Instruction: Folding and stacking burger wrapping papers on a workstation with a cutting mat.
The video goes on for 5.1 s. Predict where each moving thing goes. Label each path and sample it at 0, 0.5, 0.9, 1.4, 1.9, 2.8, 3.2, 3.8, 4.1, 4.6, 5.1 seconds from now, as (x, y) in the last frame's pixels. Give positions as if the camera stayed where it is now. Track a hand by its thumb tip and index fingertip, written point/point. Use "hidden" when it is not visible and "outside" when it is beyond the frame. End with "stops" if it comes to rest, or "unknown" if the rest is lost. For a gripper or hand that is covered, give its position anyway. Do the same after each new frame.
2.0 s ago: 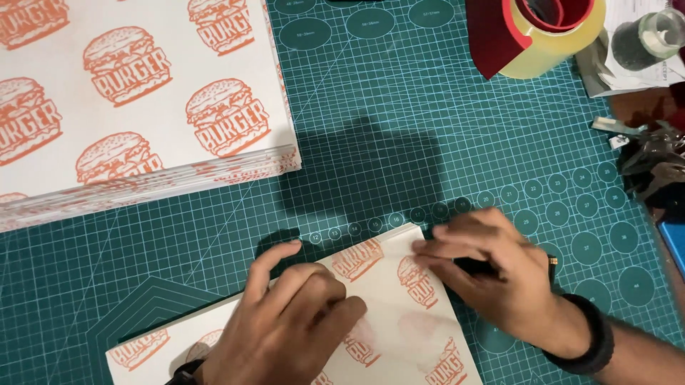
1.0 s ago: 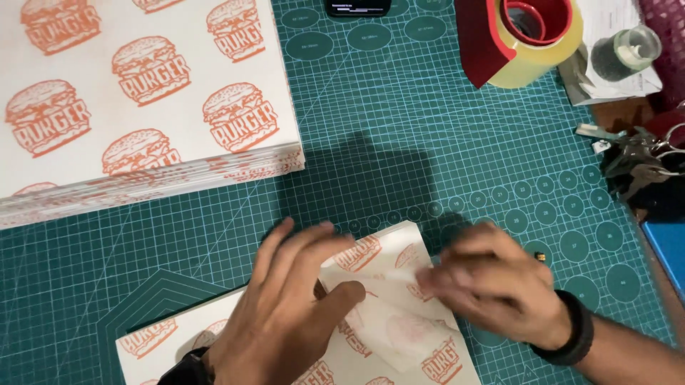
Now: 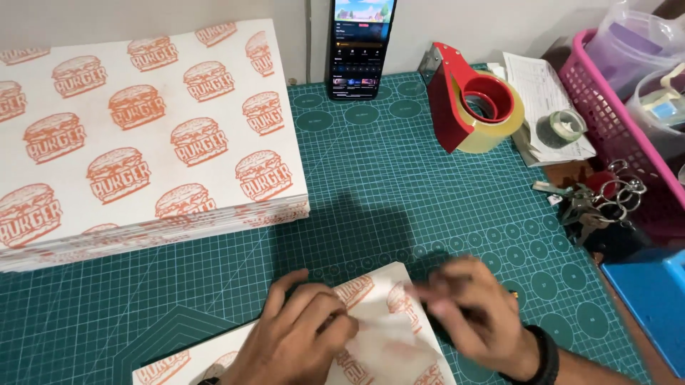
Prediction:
thin batch of burger-print wrapping papers: (342, 364) (340, 370) (332, 380) outside (339, 384) (362, 378) (354, 383) (331, 384) outside stops
left hand: (340, 319)/(345, 329) (333, 321)/(346, 328) (358, 332)/(343, 332) (326, 326)/(353, 323) (335, 323)/(347, 335) (344, 322)/(355, 327) (363, 361)/(351, 330) (335, 328)/(349, 325) stops
right hand: (435, 306)/(432, 296) (415, 293)/(429, 272) (431, 293)/(436, 286) (400, 300)/(417, 267) (402, 296)/(412, 267) (410, 295)/(411, 288) (403, 296)/(406, 280) (433, 322)/(418, 299) (399, 300)/(413, 264) (402, 300)/(412, 269) (406, 307)/(410, 291)

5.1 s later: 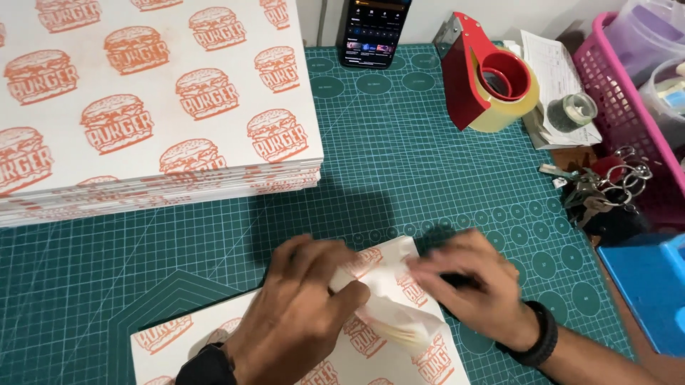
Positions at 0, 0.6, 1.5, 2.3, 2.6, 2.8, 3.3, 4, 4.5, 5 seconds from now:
left hand: (351, 296)/(358, 291) (353, 296)/(357, 300) (352, 294)/(354, 292) (346, 299)/(363, 298) (346, 297)/(358, 293) (347, 298)/(358, 296) (359, 296)/(358, 298) (355, 303)/(360, 297) (337, 297)/(355, 300) (343, 294)/(353, 302)
right hand: (417, 280)/(422, 264) (433, 278)/(441, 257) (421, 284)/(440, 264) (420, 268)/(434, 249) (420, 285)/(435, 269) (437, 270)/(440, 252) (411, 267)/(416, 250) (421, 288)/(432, 278) (417, 295)/(433, 284) (420, 299)/(442, 295)

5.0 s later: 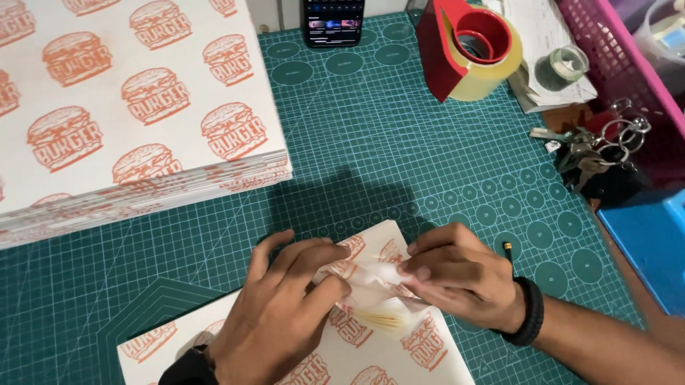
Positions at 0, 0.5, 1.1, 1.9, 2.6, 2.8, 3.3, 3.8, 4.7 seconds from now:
left hand: (325, 286)/(336, 294) (332, 288)/(355, 270) (335, 293)/(350, 287) (328, 287)/(341, 285) (324, 287)/(345, 288) (324, 289)/(338, 288) (324, 291)/(347, 274) (321, 291)/(346, 286) (321, 287)/(336, 280)
right hand: (404, 284)/(423, 278) (397, 250)/(404, 226) (402, 266)/(400, 255) (391, 255)/(407, 226) (398, 249)/(402, 235) (393, 256)/(399, 244) (395, 253)/(402, 233) (409, 252)/(414, 229) (402, 272)/(422, 258)

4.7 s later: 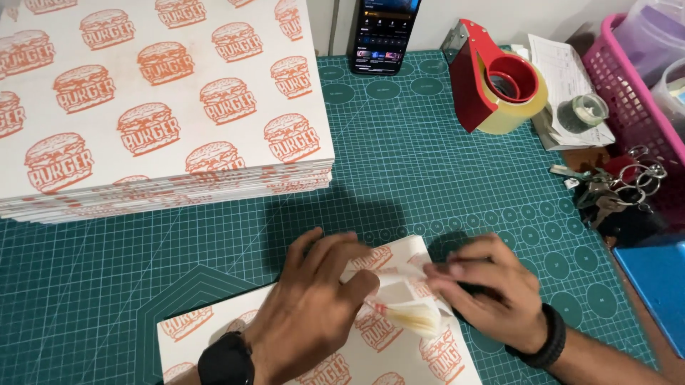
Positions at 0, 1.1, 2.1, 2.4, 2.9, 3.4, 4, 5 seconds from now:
right hand: (428, 283)/(451, 270) (432, 279)/(428, 268) (421, 273)/(433, 256) (418, 267)/(436, 241) (418, 265)/(430, 242) (426, 259)/(432, 248) (424, 261)/(433, 243) (449, 265)/(448, 257)

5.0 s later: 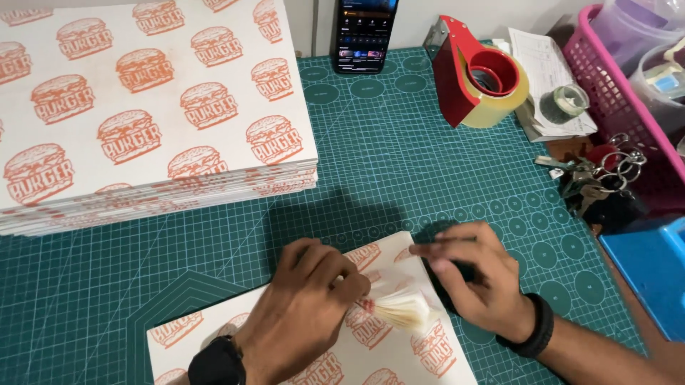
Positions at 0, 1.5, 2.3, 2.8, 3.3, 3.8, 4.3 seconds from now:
left hand: (338, 289)/(357, 292) (345, 290)/(364, 284) (340, 289)/(357, 291) (343, 291)/(361, 294) (340, 288)/(359, 294) (359, 298)/(371, 286) (357, 286)/(368, 293)
right hand: (437, 259)/(435, 251) (419, 272)/(418, 259) (406, 259)/(418, 242) (406, 260)/(417, 242) (404, 262)/(415, 244) (420, 314)/(436, 275) (437, 295)/(460, 280)

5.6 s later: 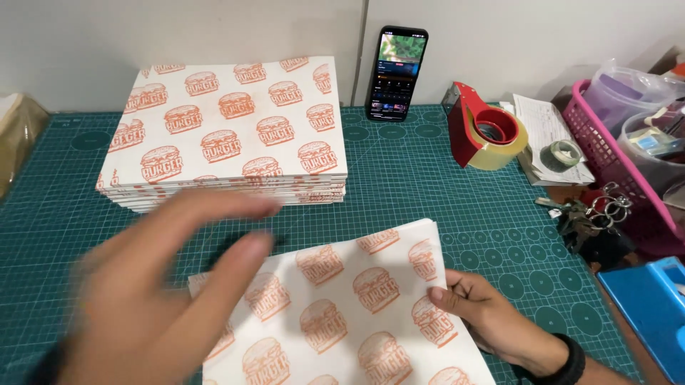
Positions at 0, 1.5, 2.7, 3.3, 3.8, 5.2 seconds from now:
thin batch of burger-print wrapping papers: (337, 332) (61, 358) (15, 337) (15, 325) (22, 330) outside
left hand: (257, 240)/(268, 213) outside outside outside outside (14, 372)/(2, 327)
right hand: (430, 293)/(403, 291) (240, 286)/(226, 270) (126, 279)/(140, 280) (141, 300)/(139, 240) (159, 300)/(144, 269) (325, 260)/(318, 234)

